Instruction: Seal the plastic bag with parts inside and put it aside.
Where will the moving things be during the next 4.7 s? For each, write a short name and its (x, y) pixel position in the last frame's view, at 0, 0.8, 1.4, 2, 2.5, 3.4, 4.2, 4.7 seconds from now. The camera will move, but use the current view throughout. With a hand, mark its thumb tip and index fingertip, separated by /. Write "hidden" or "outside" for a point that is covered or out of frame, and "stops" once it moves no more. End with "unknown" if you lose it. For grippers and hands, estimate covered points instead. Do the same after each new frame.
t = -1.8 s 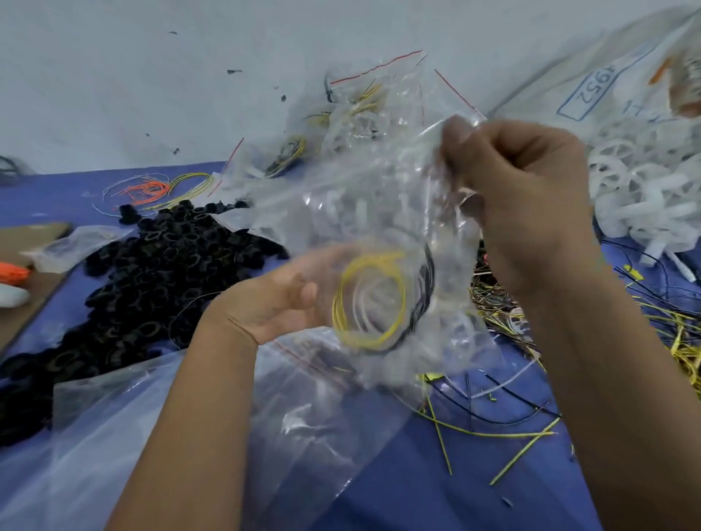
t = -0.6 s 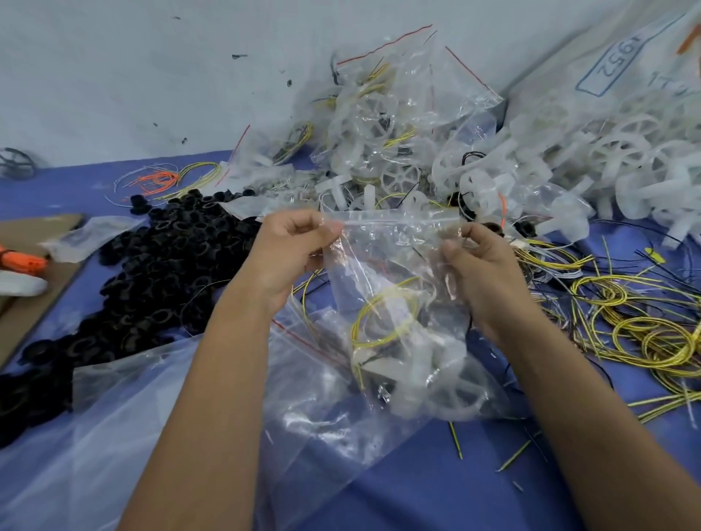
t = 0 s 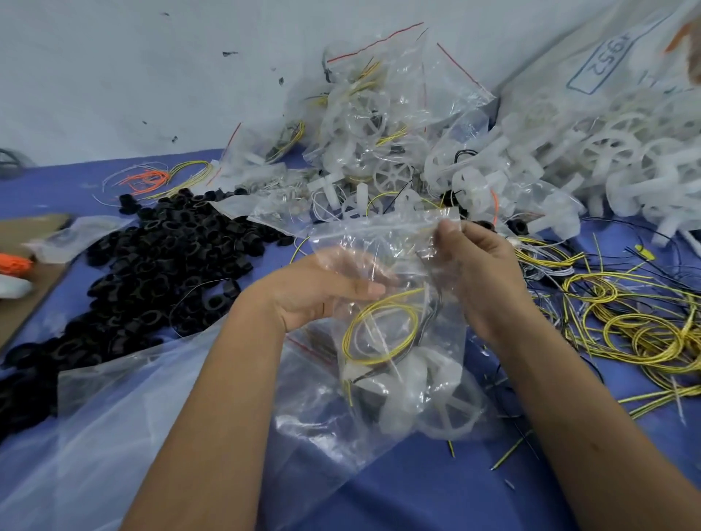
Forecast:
clear zip bag with white wheels and wires: (403, 328) (400, 351) (407, 359) (409, 361) (410, 360) (407, 364) (407, 368) (404, 368)
left hand: (381, 300)/(392, 282) (341, 252)/(330, 239) (402, 248)/(403, 248) (404, 253)/(402, 253) (396, 256)/(392, 255) (390, 265)/(388, 267) (374, 281)/(375, 280) (372, 280)/(372, 277)
right hand: (438, 221)/(428, 240) (421, 244)/(421, 246) (412, 245)/(410, 244) (416, 247)/(417, 249) (414, 250)/(416, 254) (409, 262)/(411, 261) (396, 281)/(396, 280) (393, 282)/(394, 283)

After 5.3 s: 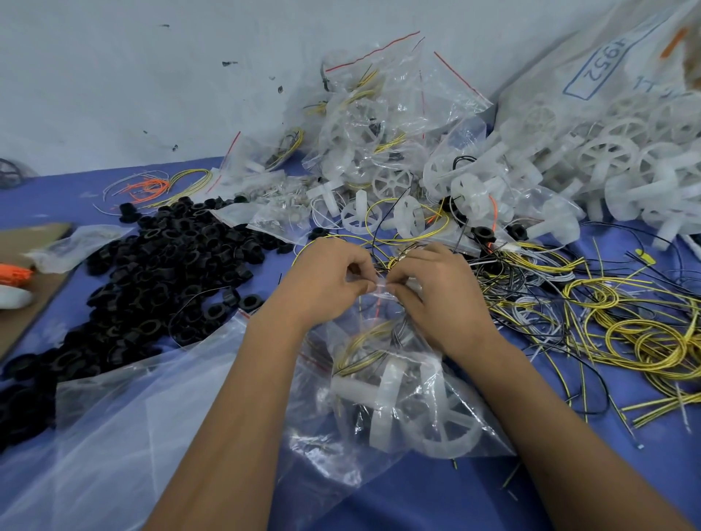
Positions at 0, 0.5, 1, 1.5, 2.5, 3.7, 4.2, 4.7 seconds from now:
clear zip bag with white wheels and wires: (403, 378) (401, 376) (401, 378) (401, 377) (400, 383) (400, 374) (393, 355) (380, 296)
left hand: (368, 287)/(371, 285) (367, 282)/(368, 279) (376, 284)/(375, 281) (373, 283)/(368, 281) (383, 289)/(372, 288) (370, 267)/(360, 265) (357, 254)/(364, 270) (361, 270)/(368, 272)
right hand: (387, 287)/(389, 286) (389, 285)/(388, 285) (388, 287)/(386, 285) (395, 282)/(391, 284) (392, 285)/(391, 284) (396, 278)/(404, 283) (411, 253)/(446, 284) (408, 248)/(394, 262)

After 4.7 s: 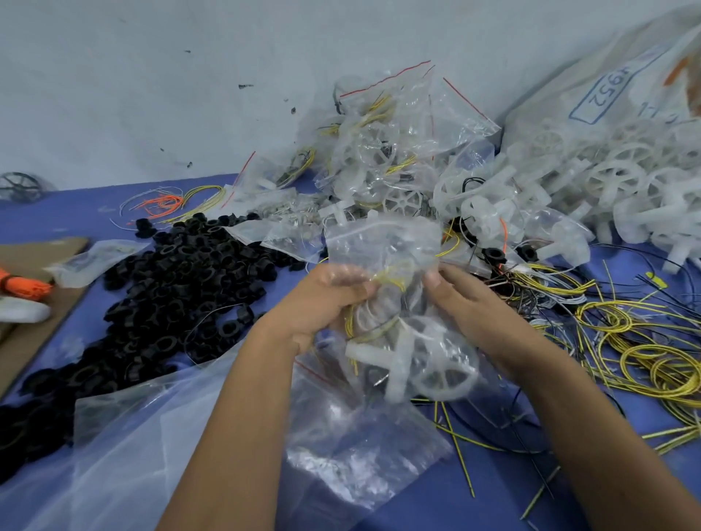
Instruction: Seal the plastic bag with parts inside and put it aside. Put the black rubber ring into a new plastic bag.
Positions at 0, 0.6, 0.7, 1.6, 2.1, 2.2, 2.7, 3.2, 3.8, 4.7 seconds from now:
clear zip bag with white wheels and wires: (396, 317) (389, 71) (382, 66) (379, 91) stops
clear zip bag with red stripe: (356, 438) (356, 438) (356, 438) (332, 436) (367, 368) (380, 357) (382, 316) (343, 308) (330, 323) (348, 332)
left hand: (375, 290)/(382, 292) (318, 223)/(339, 246) (321, 228)/(338, 249) (320, 256)/(326, 270) (356, 304)/(355, 301) (349, 301)/(346, 300) (324, 288)/(318, 293) (267, 278)/(282, 280) (399, 279)/(375, 292) (402, 277)/(393, 294)
right hand: (424, 272)/(408, 283) (400, 46)/(385, 70) (376, 52)/(378, 85) (321, 351)/(349, 332) (382, 295)/(398, 288) (385, 298)/(403, 270) (417, 274)/(413, 279) (408, 298)/(402, 292) (383, 310)/(405, 324) (400, 298)/(419, 276)

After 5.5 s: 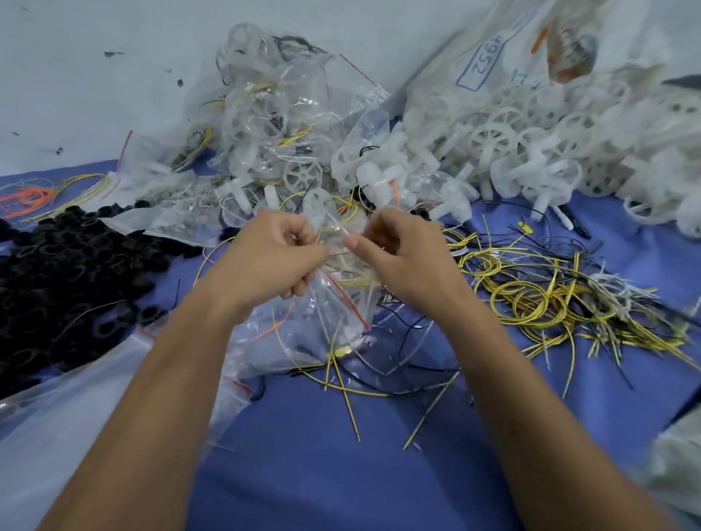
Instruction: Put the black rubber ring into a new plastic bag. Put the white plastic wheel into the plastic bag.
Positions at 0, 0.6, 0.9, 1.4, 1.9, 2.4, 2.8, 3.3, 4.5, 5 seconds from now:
clear zip bag with red stripe: (301, 312) (308, 319) (295, 320) (246, 345) (257, 351) (254, 353) (253, 352) (253, 350) (251, 351) (245, 348)
coiled yellow wire: (487, 263) (503, 277) (512, 276) (412, 207) (332, 267) (319, 264) (317, 259) (275, 257) (325, 238) (350, 253)
left hand: (315, 257)/(309, 264) (401, 278)/(392, 290) (378, 283)/(366, 294) (314, 281)/(302, 300) (348, 277)/(333, 271) (313, 277)/(306, 275) (308, 268)/(301, 273) (306, 268)/(302, 266) (332, 264)/(329, 272) (313, 281)/(310, 288)
right hand: (346, 237)/(370, 249) (530, 284)/(519, 282) (518, 267)/(516, 258) (419, 190)/(420, 187) (352, 251)/(352, 254) (366, 266)/(357, 261) (364, 256)/(361, 253) (351, 243)/(353, 241) (353, 239)/(349, 256) (376, 229)/(385, 262)

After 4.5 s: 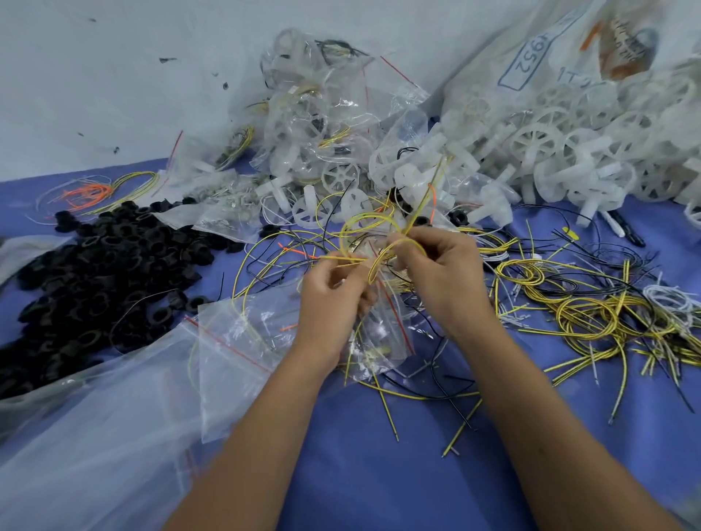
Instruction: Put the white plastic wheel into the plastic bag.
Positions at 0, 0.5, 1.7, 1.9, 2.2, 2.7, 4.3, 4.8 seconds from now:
clear zip bag with red stripe: (290, 345) (283, 341) (308, 252) (301, 274) (306, 280) (303, 288) (291, 280) (313, 292)
coiled yellow wire: (369, 238) (393, 252) (372, 301) (359, 312) (376, 287) (369, 266) hidden hidden
left hand: (371, 263)/(367, 271) (351, 280)/(348, 286) (346, 241)/(343, 258) (337, 241)/(332, 261) (341, 240)/(338, 264) (343, 252)/(336, 270) (372, 254)/(362, 266) (410, 250)/(396, 280)
right hand: (393, 240)/(389, 256) (417, 230)/(424, 263) (363, 274)/(381, 306) (353, 277)/(365, 310) (390, 257)/(372, 272) (372, 243)/(356, 240) (354, 290)/(340, 283) unknown

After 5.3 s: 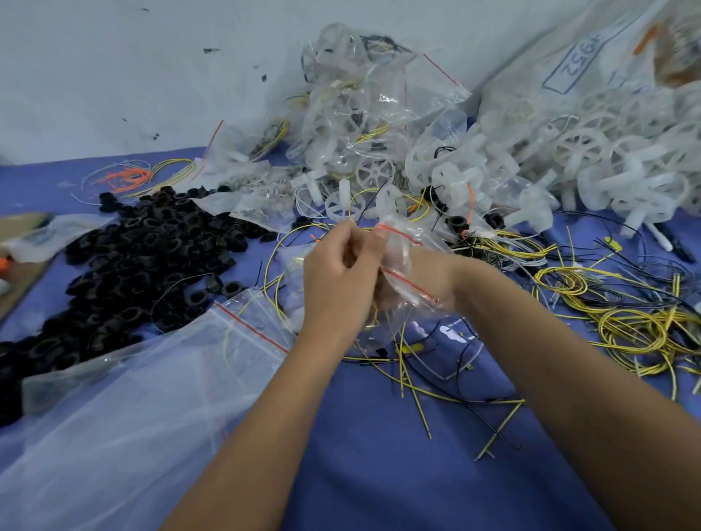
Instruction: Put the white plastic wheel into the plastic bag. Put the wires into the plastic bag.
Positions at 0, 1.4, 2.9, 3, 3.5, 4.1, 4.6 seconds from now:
clear zip bag with red stripe: (361, 279) (380, 291) (323, 346) (322, 350) (326, 296) stops
coiled yellow wire: hidden (360, 321) (305, 373) (316, 378) (278, 309) (287, 309) (297, 304)
left hand: (379, 227)/(369, 260) (338, 245)/(332, 256) (399, 237)/(375, 256) (385, 243)/(366, 261) (371, 258)/(359, 259) (381, 249)/(373, 256) (467, 305)/(478, 295)
right hand: (373, 264)/(364, 269) (408, 303)/(421, 314) (359, 274)/(351, 291) (350, 283)/(342, 292) (388, 265)/(374, 266) (481, 253)/(495, 279) (513, 253)/(515, 270)

